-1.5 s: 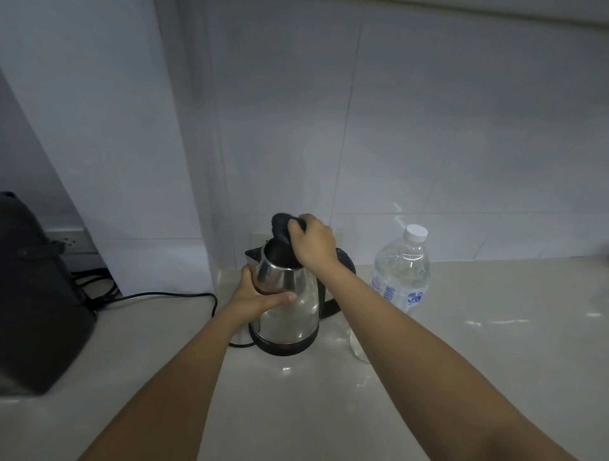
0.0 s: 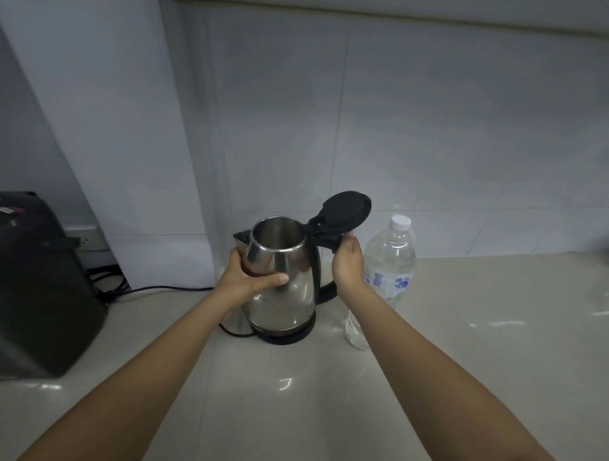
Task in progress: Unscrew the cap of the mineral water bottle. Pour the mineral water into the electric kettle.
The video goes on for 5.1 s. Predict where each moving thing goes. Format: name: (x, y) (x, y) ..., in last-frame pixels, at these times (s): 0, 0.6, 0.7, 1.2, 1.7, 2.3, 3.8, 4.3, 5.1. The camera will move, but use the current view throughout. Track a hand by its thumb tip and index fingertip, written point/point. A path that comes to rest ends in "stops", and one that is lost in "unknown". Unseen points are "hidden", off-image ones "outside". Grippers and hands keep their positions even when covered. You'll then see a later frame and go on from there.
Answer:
stainless steel electric kettle with black lid: (282, 283) (270, 370) (269, 376) (268, 380) (276, 382) stops
clear plastic water bottle with blue and white label: (385, 283) (385, 283) (385, 283) (385, 283) (385, 283) (381, 284) (413, 306) (410, 303) (377, 353)
white bottle cap: (401, 222) (401, 222) (401, 222) (401, 222) (401, 222) (404, 220) (365, 365) (380, 365) hidden
left hand: (288, 278)/(254, 249) (277, 391)/(239, 343) (275, 400)/(238, 353) (269, 377)/(241, 351) (351, 223)/(341, 211) (409, 221)/(406, 218) (374, 365)/(358, 360) (390, 356)/(382, 360) (294, 414)/(213, 343)
right hand: (349, 232)/(332, 237) (347, 321)/(330, 325) (346, 328)/(329, 332) (349, 327)/(332, 330) (405, 329)/(410, 316) (366, 307)/(383, 275) (415, 337)/(423, 300) (403, 332)/(422, 297) (369, 394)/(384, 349)

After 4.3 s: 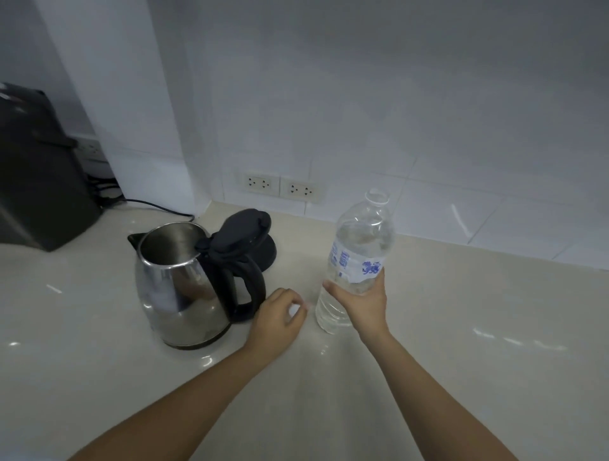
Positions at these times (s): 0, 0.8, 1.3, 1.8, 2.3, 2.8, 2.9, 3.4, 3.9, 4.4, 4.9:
stainless steel electric kettle with black lid: (187, 288) (183, 291) (178, 293) (179, 290) (176, 290) (176, 290) (176, 291) (174, 291) stops
clear plastic water bottle with blue and white label: (356, 266) (293, 302) (280, 312) (222, 334) (175, 379) (172, 386) (173, 386) stops
left hand: (306, 304)/(301, 307) (170, 311)/(143, 245) (152, 314)/(159, 258) (155, 307)/(168, 252) (153, 306)/(170, 247) (159, 304)/(169, 248) (160, 305)/(170, 248) (156, 305)/(172, 249) (154, 306)/(172, 250) (159, 305)/(171, 250) (164, 304)/(172, 250)
right hand: (323, 284)/(360, 258) (264, 326)/(293, 291) (251, 320)/(285, 301) (198, 369)/(224, 330) (161, 392)/(173, 375) (149, 387)/(171, 378) (149, 389)/(174, 380) (156, 388)/(171, 379) (157, 393)/(174, 384) (154, 392)/(175, 379) (146, 388)/(178, 372)

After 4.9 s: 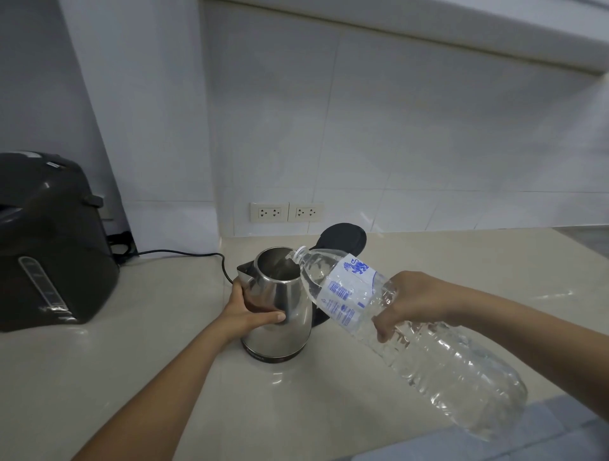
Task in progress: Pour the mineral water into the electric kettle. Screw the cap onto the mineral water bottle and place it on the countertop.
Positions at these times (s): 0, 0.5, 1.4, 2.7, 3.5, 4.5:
stainless steel electric kettle with black lid: (277, 307) (278, 307) (277, 306) (278, 306) (288, 286) (288, 286)
clear plastic water bottle with blue and white label: (400, 334) (403, 334) (406, 333) (394, 327) (395, 267) (425, 264)
left hand: (283, 317)/(252, 277) (284, 318)/(253, 277) (284, 318)/(252, 276) (284, 318)/(254, 277) (277, 256)/(242, 229) (347, 313)/(351, 304)
right hand: (379, 341)/(387, 327) (382, 341)/(392, 324) (386, 342)/(393, 325) (373, 335)/(381, 317) (373, 297)/(382, 264) (407, 275)/(427, 258)

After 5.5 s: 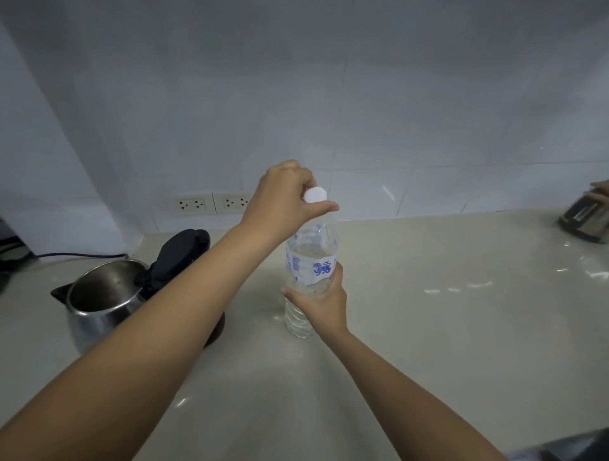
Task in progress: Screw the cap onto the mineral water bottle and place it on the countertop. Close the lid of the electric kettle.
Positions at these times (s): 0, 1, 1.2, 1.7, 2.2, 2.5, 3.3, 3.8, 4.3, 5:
stainless steel electric kettle with black lid: (109, 314) (109, 314) (109, 314) (109, 314) (109, 314) (112, 335) (98, 338) (98, 338) (117, 326) (153, 223)
white bottle cap: (315, 196) (316, 198) (309, 199) (302, 199) stops
left hand: (338, 202)/(312, 193) (321, 212)/(325, 200) (317, 214)/(323, 204) (233, 177)/(239, 168) (46, 278)/(85, 286) (62, 289)/(116, 290) (59, 293)/(107, 295) (66, 292)/(107, 301) (74, 294)/(109, 306) (99, 190)/(141, 199)
right hand: (280, 289)/(318, 257) (284, 292)/(312, 263) (283, 301)/(300, 265) (286, 315)/(316, 292) (211, 259)/(205, 255) (192, 244)/(184, 253) (97, 255)/(123, 246) (85, 265)/(122, 262) (192, 257)/(191, 292) (225, 177)/(214, 196)

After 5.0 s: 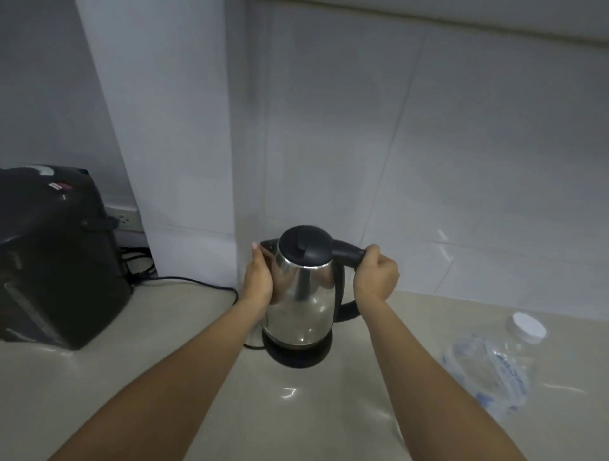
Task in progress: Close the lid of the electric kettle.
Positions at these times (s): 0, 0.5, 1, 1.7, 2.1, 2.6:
stainless steel electric kettle with black lid: (302, 290) (312, 293) (311, 301) (311, 303) (310, 303) (306, 305)
left hand: (253, 241)/(281, 252) (263, 253)/(289, 266) (260, 264)/(284, 271) (265, 270)/(285, 279) stops
right hand: (375, 249)/(360, 267) (374, 259)/(363, 277) (371, 266)/(362, 284) (369, 270)/(354, 279) (361, 269)/(353, 280) (378, 280)/(359, 276)

